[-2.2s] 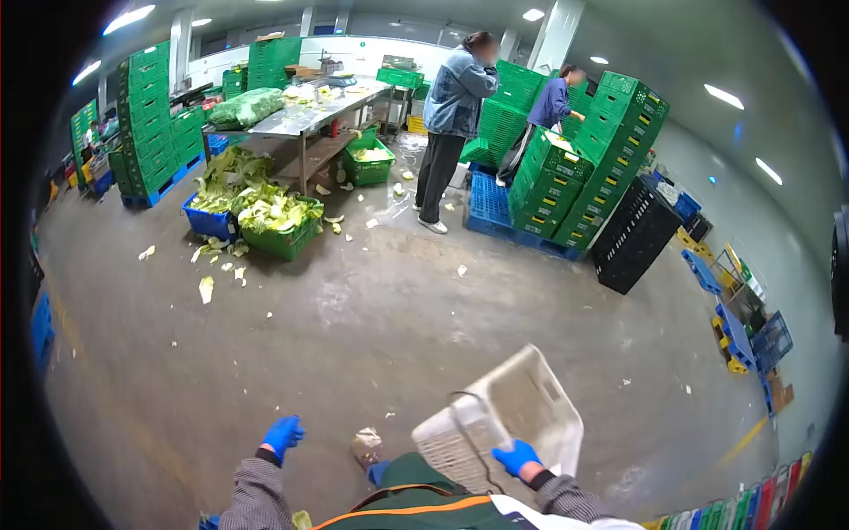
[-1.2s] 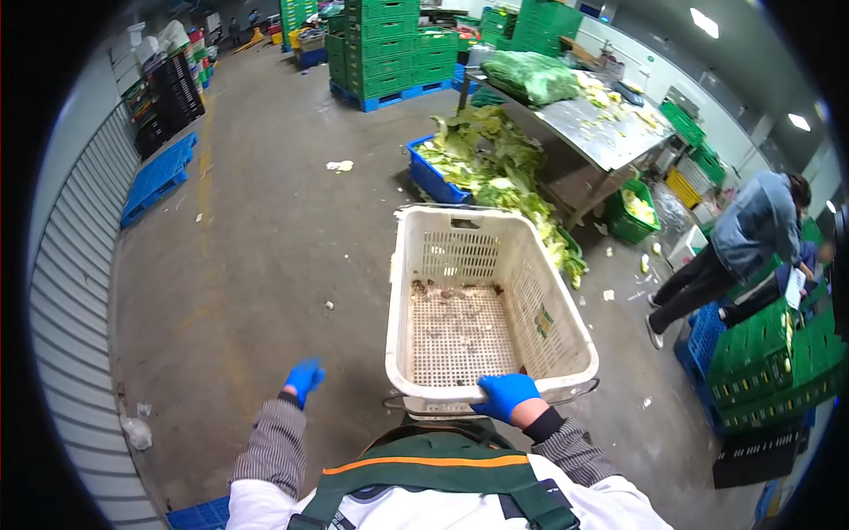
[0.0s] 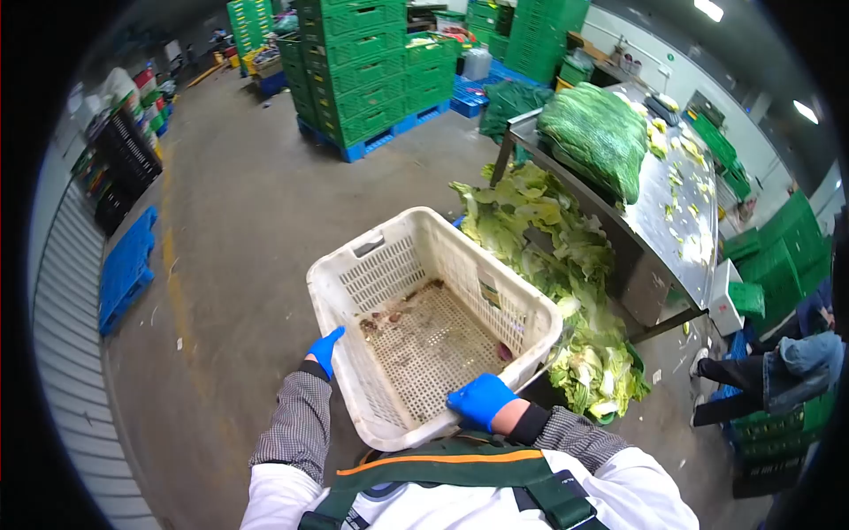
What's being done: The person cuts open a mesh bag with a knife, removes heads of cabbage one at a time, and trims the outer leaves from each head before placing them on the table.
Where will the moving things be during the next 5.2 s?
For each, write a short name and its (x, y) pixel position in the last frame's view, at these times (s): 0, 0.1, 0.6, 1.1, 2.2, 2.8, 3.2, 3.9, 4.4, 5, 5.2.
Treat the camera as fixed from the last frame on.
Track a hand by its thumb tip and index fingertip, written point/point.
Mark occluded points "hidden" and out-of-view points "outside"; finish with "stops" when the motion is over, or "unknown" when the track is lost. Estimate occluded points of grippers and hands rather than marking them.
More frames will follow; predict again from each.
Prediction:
white plastic basket: (427, 325) (431, 297) (498, 235) (506, 242) (592, 100) stops
curved knife: hidden hidden hidden hidden hidden (588, 106) (589, 89) (620, 89) (621, 104) (621, 105) (620, 112)
left hand: (341, 327)/(349, 334) (350, 312)/(350, 315) (464, 251)/(464, 259) (344, 197)/(346, 205) (402, 113)/(400, 117) (480, 86)/(478, 89) (498, 90)/(495, 92) (604, 81)/(609, 85) (611, 93)/(620, 94) (617, 90)/(625, 90) (610, 93)/(621, 96)
right hand: (460, 414)/(461, 406) (457, 376)/(458, 369) (552, 265)/(552, 265) (454, 260)/(463, 268) (485, 89)/(489, 95) (587, 109)/(589, 111) (585, 90)/(591, 95) (617, 88)/(619, 90) (620, 101)/(621, 105) (621, 104)/(622, 108) (617, 108)/(617, 112)

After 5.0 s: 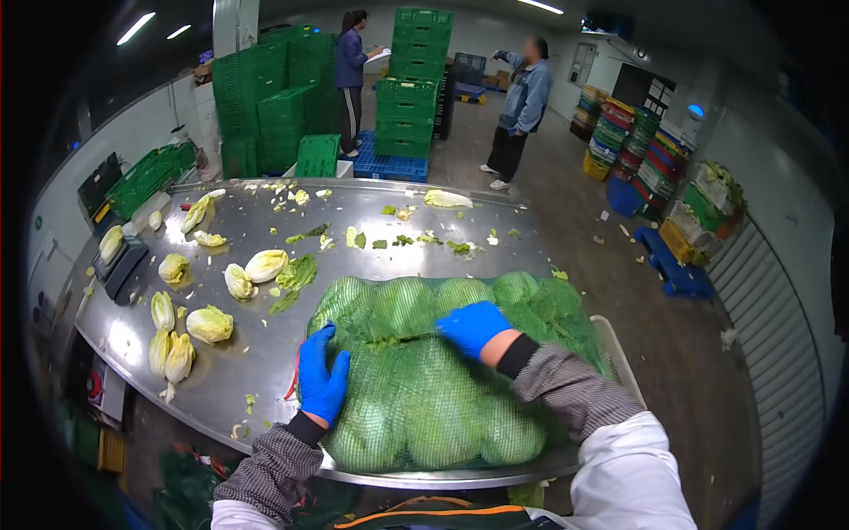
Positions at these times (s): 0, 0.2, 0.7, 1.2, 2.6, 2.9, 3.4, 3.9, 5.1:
green mesh bag of cabbages: (448, 371) (451, 370) (449, 367) (458, 367) (477, 365) (468, 369) (460, 371) (454, 367) (486, 294)
curved knife: (418, 335) (503, 324) (476, 335) (588, 330) (607, 347) (629, 392) (618, 389) (626, 371) (578, 293)
left hand: (343, 358)/(334, 331) (415, 371)/(401, 339) (468, 359)/(449, 361) (493, 386)/(471, 373) (613, 385)/(610, 372) (608, 438)/(619, 424) (409, 447)/(388, 402) (384, 424)/(373, 389) (511, 290)/(475, 277)
right hand: (452, 330)/(449, 329) (533, 322)/(531, 323) (501, 335)/(500, 334) (611, 336)/(612, 337) (625, 354)/(624, 352) (640, 400)/(642, 397) (610, 388)/(621, 376) (615, 389)/(613, 386) (578, 305)/(578, 297)

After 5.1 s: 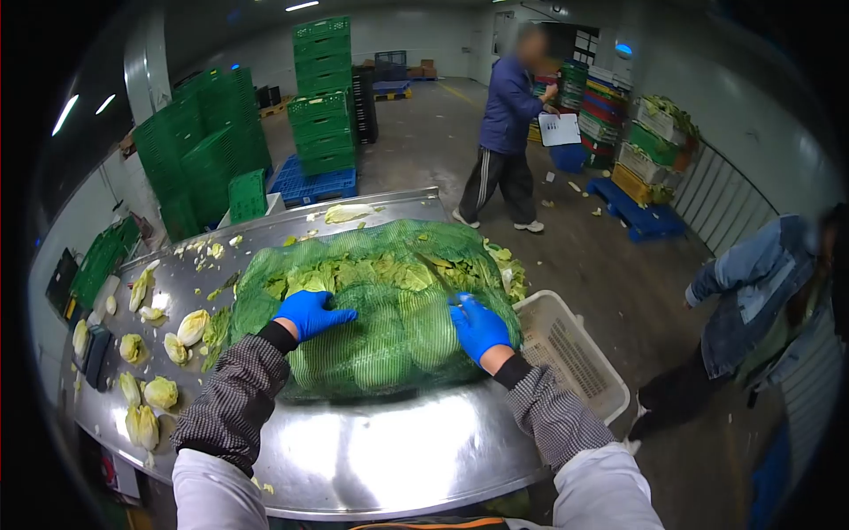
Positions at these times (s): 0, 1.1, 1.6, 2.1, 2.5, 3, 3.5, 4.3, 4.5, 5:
green mesh bag of cabbages: (371, 311) (326, 342) (359, 328) (361, 320) (353, 298) (362, 301) stops
curved knife: (451, 294) (358, 422) (483, 408) (479, 381) (475, 339) (469, 396) (446, 391) (400, 408) (405, 410) (366, 413)
napa cabbage head: hidden (319, 323) (319, 323) (319, 323) (319, 323) (335, 310) (318, 329) (330, 400) (332, 417) (329, 421)
left hand: (354, 315)/(327, 305) (252, 444)/(239, 437) (243, 404)/(242, 385) (233, 359)/(248, 348) (244, 335)/(230, 324) (334, 259)/(292, 248) (305, 304)/(266, 281) (342, 409)/(308, 366) (336, 439)/(316, 385) (328, 435)/(313, 387)
right hand: (451, 310)/(455, 298) (358, 446)/(361, 448) (463, 416)/(473, 418) (499, 348)/(502, 350) (481, 303)/(479, 313) (463, 418)/(463, 423) (439, 412)/(441, 416) (402, 434)/(403, 427) (406, 436)/(405, 430) (370, 423)/(374, 423)

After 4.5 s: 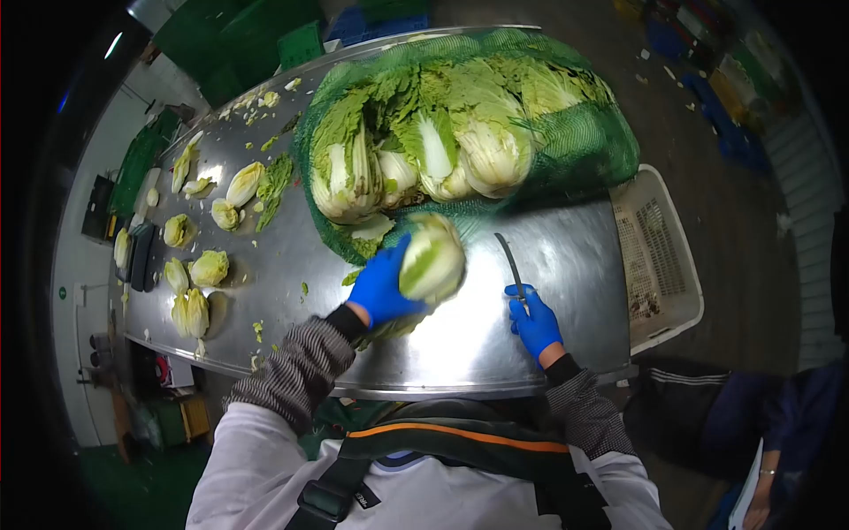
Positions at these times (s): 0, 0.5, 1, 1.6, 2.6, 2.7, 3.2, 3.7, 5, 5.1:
curved knife: (513, 270) (468, 271) (466, 255) (487, 298) (487, 289) (492, 283) (479, 247) (513, 241) (559, 239) (514, 256)
napa cabbage head: (417, 272) (412, 276) (420, 288) (427, 312) (443, 323) (441, 322) (434, 302) (419, 318) (449, 321) (456, 319)
left hand: (427, 303)/(407, 233) (418, 298)/(400, 235) (420, 323)/(407, 260) (433, 316)/(422, 265) (460, 323)/(434, 281) (451, 314)/(435, 284) (366, 258)/(427, 255) (404, 271)/(460, 273) (435, 308)/(446, 285) (452, 310)/(454, 280)
right hand: (512, 304)/(510, 295) (473, 284)/(475, 284) (479, 275)/(480, 271) (467, 326)/(485, 319) (471, 329)/(490, 298) (475, 326)/(491, 295) (466, 303)/(492, 245) (517, 278)/(528, 242) (539, 285)/(549, 255) (508, 310)/(519, 264)

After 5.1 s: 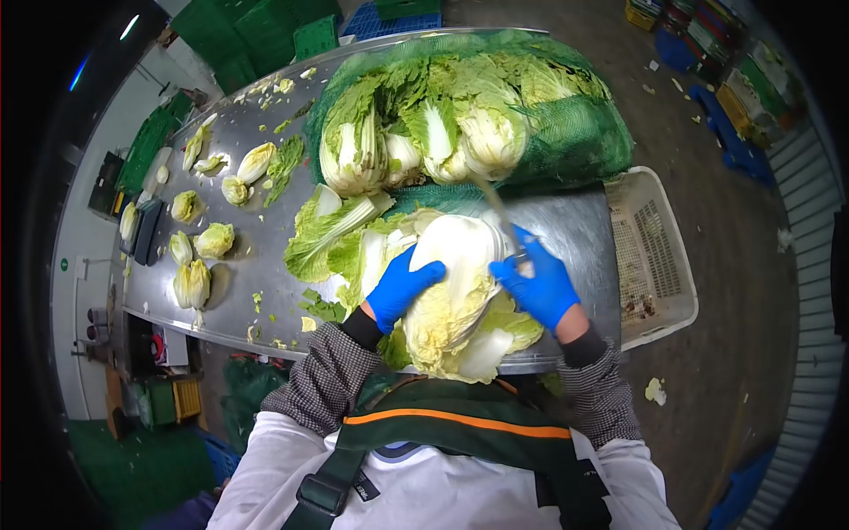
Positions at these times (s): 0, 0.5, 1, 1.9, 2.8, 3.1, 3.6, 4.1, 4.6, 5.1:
curved knife: (503, 221) (519, 217) (510, 225) (488, 250) (510, 207) (485, 230) (468, 214) (292, 236) (337, 267) (351, 191)
napa cabbage head: (448, 289) (451, 303) (438, 261) (450, 277) (460, 274) (454, 264) (446, 267) (275, 240) (197, 194) (197, 194)
pile of trimmed cabbage leaves: (378, 269) (378, 269) (378, 269) (378, 269) (378, 269) (378, 269) (378, 269) (378, 269) (408, 261) (588, 265)
left hand: (443, 267)/(447, 245) (450, 287)/(452, 259) (412, 233)/(428, 227) (432, 255)/(440, 230) (427, 245)/(453, 233) (464, 261)/(451, 227) (413, 274)/(409, 228) (209, 240)/(229, 234) (246, 176)/(261, 168) (359, 144)/(354, 121)
right hand: (496, 269)/(508, 230) (514, 271)/(506, 240) (508, 275)/(514, 255) (476, 288)/(493, 241) (495, 255)/(507, 230) (483, 276)/(499, 227) (457, 262)/(471, 233) (294, 266)/(304, 239) (346, 287)/(355, 255) (584, 260)/(593, 236)

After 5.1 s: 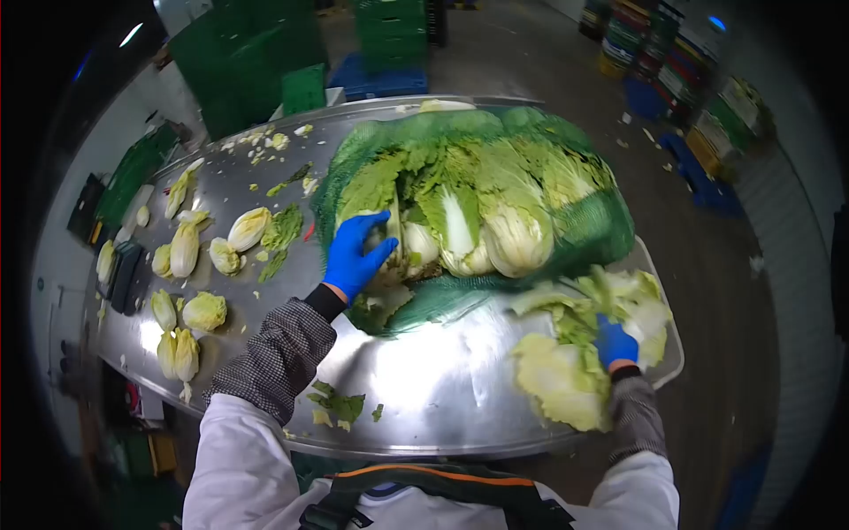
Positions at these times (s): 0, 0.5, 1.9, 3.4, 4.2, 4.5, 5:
curved knife: (372, 285) (402, 192) (431, 418) (437, 347) (470, 371) (416, 345) (406, 327)
napa cabbage head: (370, 228) (369, 232) (306, 375) (397, 382) (373, 367) stops
left hand: (393, 244)/(386, 216) (353, 215)/(328, 194) (295, 353)/(283, 300) (342, 358)/(332, 339) (376, 352)/(357, 321) (368, 361)/(356, 324) (378, 364)/(358, 326)
right hand: (593, 343)/(600, 319) (401, 215)/(415, 219) (410, 394)/(404, 406) (440, 354)/(447, 348) (470, 391)/(477, 375) (394, 366)/(416, 340) (395, 359)/(417, 335)

